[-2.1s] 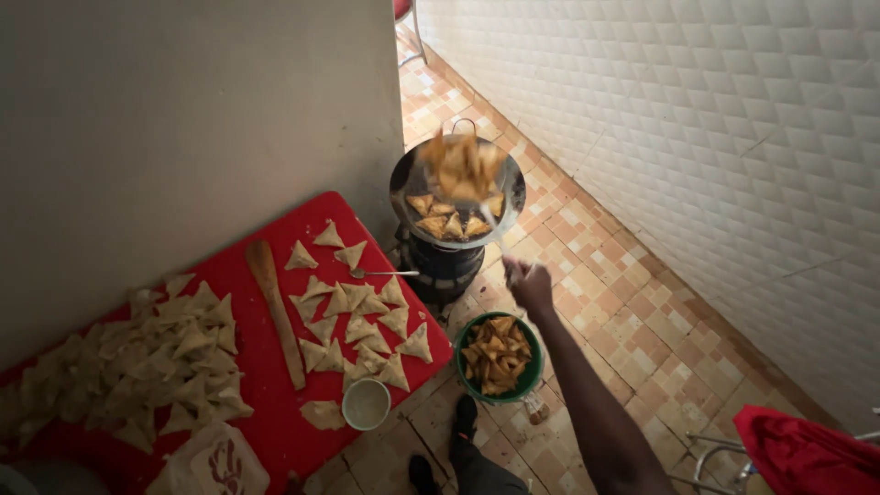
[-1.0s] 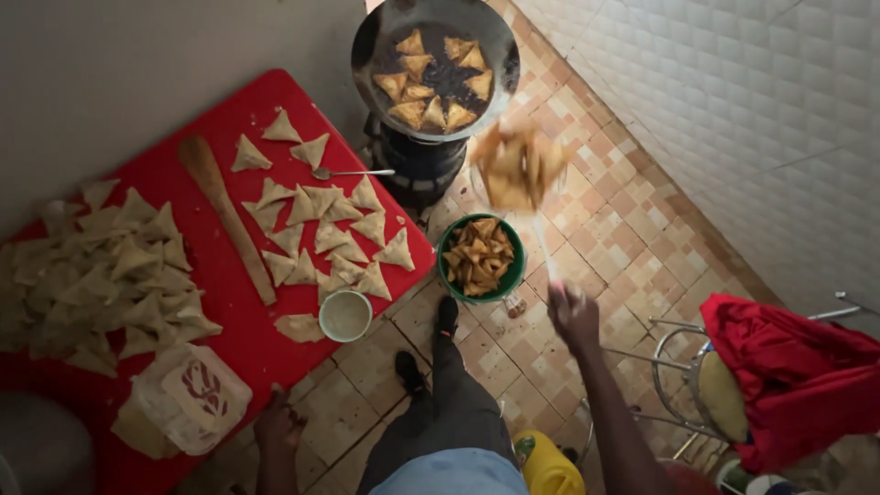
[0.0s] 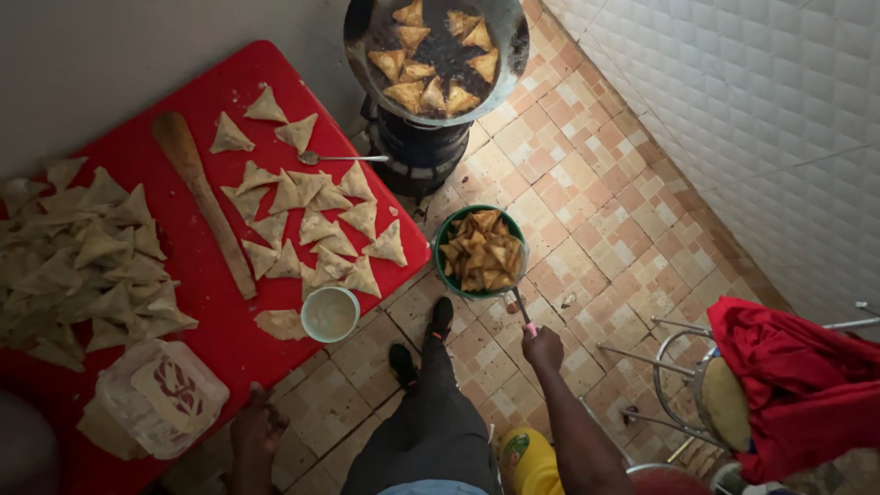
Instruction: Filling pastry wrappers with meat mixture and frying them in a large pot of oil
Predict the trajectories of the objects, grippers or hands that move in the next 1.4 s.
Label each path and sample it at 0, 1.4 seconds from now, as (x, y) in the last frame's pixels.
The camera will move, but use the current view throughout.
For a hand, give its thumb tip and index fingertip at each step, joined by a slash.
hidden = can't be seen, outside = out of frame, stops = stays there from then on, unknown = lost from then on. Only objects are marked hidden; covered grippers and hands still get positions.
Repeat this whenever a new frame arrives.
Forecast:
left hand: (258, 395)/(269, 390) (248, 375)/(273, 387)

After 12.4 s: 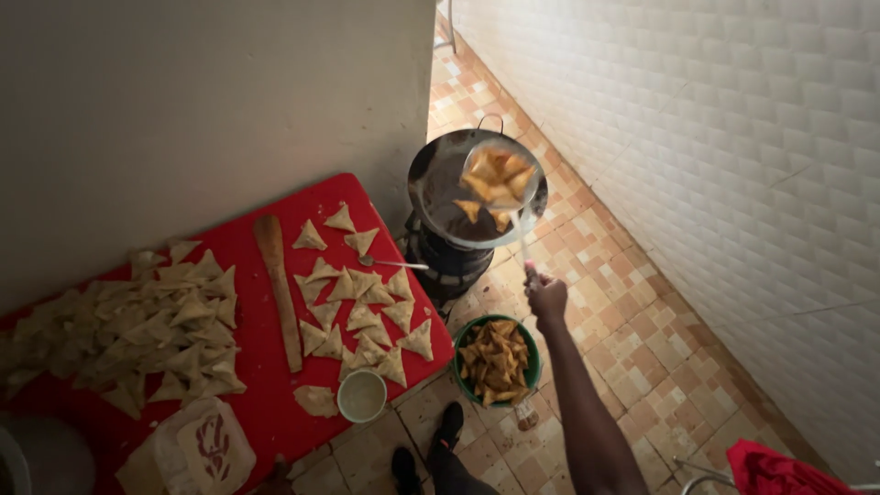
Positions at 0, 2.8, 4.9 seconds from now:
wire skimmer with pink handle: (513, 213) (559, 382) (482, 206)
four fried samosas: hidden (473, 212) (477, 168)
left hand: (282, 433)/(299, 458) (260, 492)/(268, 489) unknown
right hand: (527, 261)/(524, 284) (548, 432)/(558, 422) (500, 253)/(503, 268)

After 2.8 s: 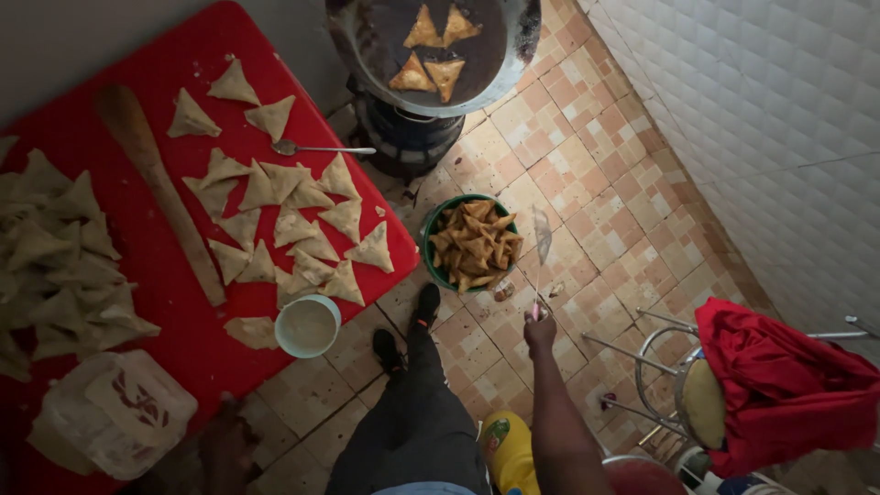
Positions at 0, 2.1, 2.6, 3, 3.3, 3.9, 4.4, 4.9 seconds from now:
wire skimmer with pink handle: (540, 261) (443, 33) outside (462, 13) outside outside (453, 51) outside
four fried samosas: (435, 52) outside outside outside outside outside outside outside
right hand: (527, 313)/(537, 301) (472, 112)/(477, 134) (516, 28)/(525, 68) (494, 94)/(498, 123) outside/(542, 21) (522, 28)/(522, 78) (480, 122)/(481, 152) (548, 17)/(542, 60)

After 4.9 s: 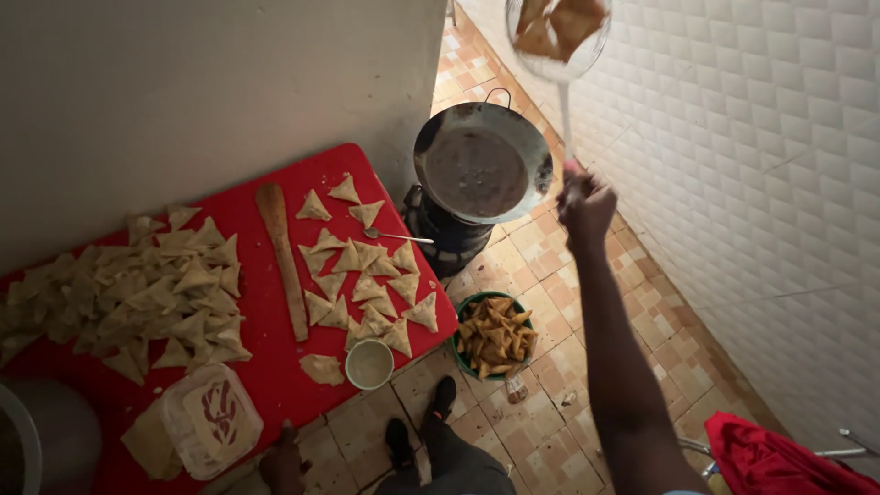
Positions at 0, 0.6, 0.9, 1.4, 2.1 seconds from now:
wire skimmer with pink handle: (562, 85) (554, 102) (533, 140) (555, 103) (547, 213)
four fried samosas: (557, 25) (546, 41) (523, 83) (547, 38) (534, 165)
right hand: (567, 170)/(564, 191) (561, 179)/(560, 198) (542, 210)/(539, 229) (560, 177)/(559, 201) (564, 274)/(568, 293)

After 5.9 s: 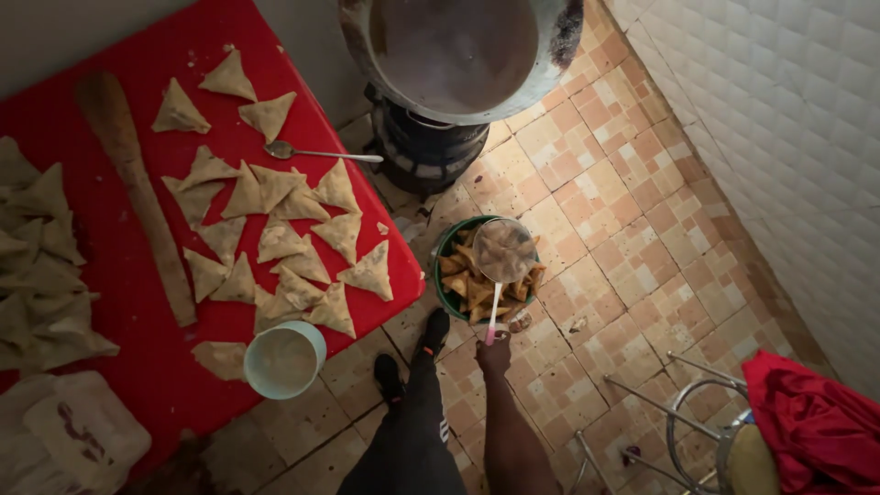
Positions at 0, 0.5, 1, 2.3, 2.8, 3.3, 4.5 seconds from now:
raw samosa: (370, 272) (370, 272) (370, 272) (370, 272) (482, 186) (563, 37) (441, 2)
raw samosa: (179, 110) (179, 110) (179, 110) (179, 110) (226, 109) (217, 101) (418, 70)
right hand: (479, 343)/(495, 334) (472, 349)/(485, 344) (518, 348)/(522, 336) (380, 279)/(403, 263) (447, 183)/(459, 187) (540, 48)/(548, 49) (443, 58)/(450, 53)

